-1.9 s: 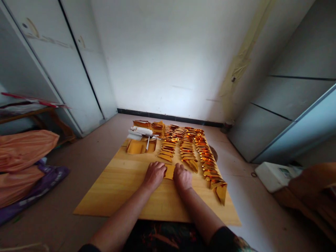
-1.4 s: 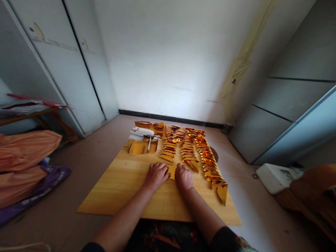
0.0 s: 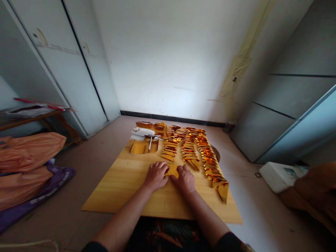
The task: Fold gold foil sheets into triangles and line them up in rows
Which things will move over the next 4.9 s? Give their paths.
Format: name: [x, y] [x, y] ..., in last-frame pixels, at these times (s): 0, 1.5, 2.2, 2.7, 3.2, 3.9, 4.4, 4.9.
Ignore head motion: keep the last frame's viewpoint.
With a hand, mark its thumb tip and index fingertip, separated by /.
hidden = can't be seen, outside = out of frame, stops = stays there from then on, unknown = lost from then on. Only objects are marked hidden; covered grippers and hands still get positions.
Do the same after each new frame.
left hand: [167, 175]/[169, 170] [164, 177]/[169, 169] [164, 178]/[170, 169] [163, 178]/[169, 169] [164, 178]/[169, 169] [167, 176]/[169, 169] [164, 167]/[167, 164] [163, 164]/[167, 158]
right hand: [173, 175]/[178, 172] [195, 170]/[192, 170] [200, 165]/[198, 167] [199, 164]/[198, 164] [195, 166]/[192, 164] [170, 177]/[171, 177] [177, 168]/[175, 166] [177, 166]/[176, 164]

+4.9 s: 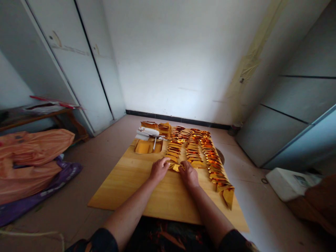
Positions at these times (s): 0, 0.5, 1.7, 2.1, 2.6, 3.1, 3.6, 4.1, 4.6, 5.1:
left hand: [167, 164]/[170, 159] [168, 166]/[171, 163] [169, 167]/[170, 167] [171, 169]/[169, 167] [165, 169]/[170, 167] [163, 169]/[169, 164] [166, 171]/[169, 163] [165, 171]/[168, 171] [167, 175]/[168, 175] [168, 171]/[167, 174]
right hand: [181, 167]/[180, 165] [181, 167]/[180, 166] [179, 168]/[179, 170] [177, 170]/[179, 169] [186, 172]/[182, 170] [185, 170]/[182, 169] [184, 170]/[181, 168] [185, 172]/[182, 171] [184, 175]/[182, 178] [183, 171]/[183, 176]

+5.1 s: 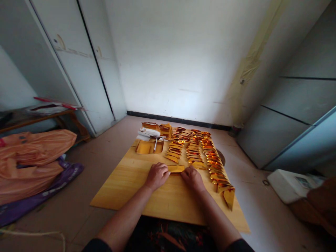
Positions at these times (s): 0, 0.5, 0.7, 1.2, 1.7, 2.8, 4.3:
left hand: [169, 172]/[167, 175] [167, 171]/[167, 173] [167, 171]/[167, 173] [169, 172]/[170, 173] [171, 173]/[170, 173] [165, 173]/[170, 173] [167, 176]/[171, 162]
right hand: [184, 172]/[184, 176] [184, 172]/[185, 174] [184, 172]/[185, 174] [182, 171]/[180, 171] [179, 172]/[180, 173] [185, 173]/[182, 171] [183, 177]/[184, 163]

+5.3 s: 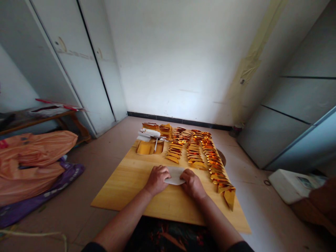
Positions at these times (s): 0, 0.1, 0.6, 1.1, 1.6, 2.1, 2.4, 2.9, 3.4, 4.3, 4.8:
left hand: [168, 179]/[170, 179] [167, 181]/[170, 180] [165, 189]/[171, 180] [170, 186]/[170, 182] [169, 182]/[172, 183] [169, 183]/[174, 183] [168, 184]/[173, 183] [169, 184]/[173, 182] [167, 184]/[174, 181] [170, 183]/[175, 182] [170, 182]/[172, 181]
right hand: [184, 181]/[180, 182] [184, 183]/[180, 183] [186, 183]/[181, 183] [188, 189]/[181, 187] [183, 182]/[183, 186] [185, 176]/[181, 167] [184, 175]/[181, 163] [184, 176]/[181, 164] [181, 173]/[178, 166] [178, 177]/[175, 176] [178, 180]/[176, 180]

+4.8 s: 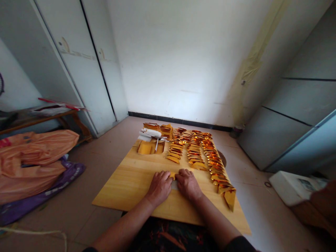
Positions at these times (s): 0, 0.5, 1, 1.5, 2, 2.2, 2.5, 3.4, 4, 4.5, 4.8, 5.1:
left hand: [170, 182]/[172, 182] [173, 187]/[174, 180] [173, 184]/[172, 184] [169, 185]/[171, 186] [173, 186]/[173, 182] [171, 186]/[173, 182] [171, 187]/[173, 182] [177, 185]/[174, 183] [170, 183]/[173, 182] [170, 184]/[171, 188] [170, 189]/[175, 189] [167, 189]/[174, 189]
right hand: [178, 180]/[176, 180] [181, 189]/[179, 185] [180, 185]/[179, 186] [182, 186]/[180, 188] [180, 185]/[179, 187] [182, 185]/[179, 185] [183, 185]/[180, 184] [184, 185]/[180, 184] [184, 185]/[179, 186] [177, 189]/[174, 189] [180, 190]/[175, 190] [179, 190]/[176, 189]

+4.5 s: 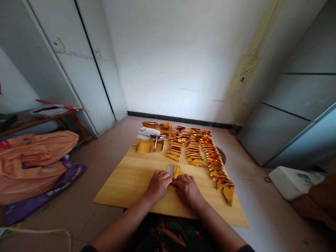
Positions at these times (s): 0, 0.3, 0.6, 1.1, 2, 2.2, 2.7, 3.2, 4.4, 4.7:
left hand: [170, 181]/[170, 185] [169, 186]/[174, 186] [166, 186]/[174, 186] [170, 191]/[173, 187] [174, 187]/[172, 188] [174, 186]/[172, 187] [172, 184]/[171, 187] [168, 190]/[173, 189] [168, 193]/[175, 187] [169, 194]/[174, 189]
right hand: [176, 186]/[174, 186] [179, 187]/[175, 187] [179, 187]/[175, 185] [177, 186]/[175, 185] [178, 189]/[175, 185] [177, 186]/[175, 184] [178, 186]/[176, 183] [175, 181]/[175, 183] [175, 179]/[177, 181] [176, 179]/[177, 180]

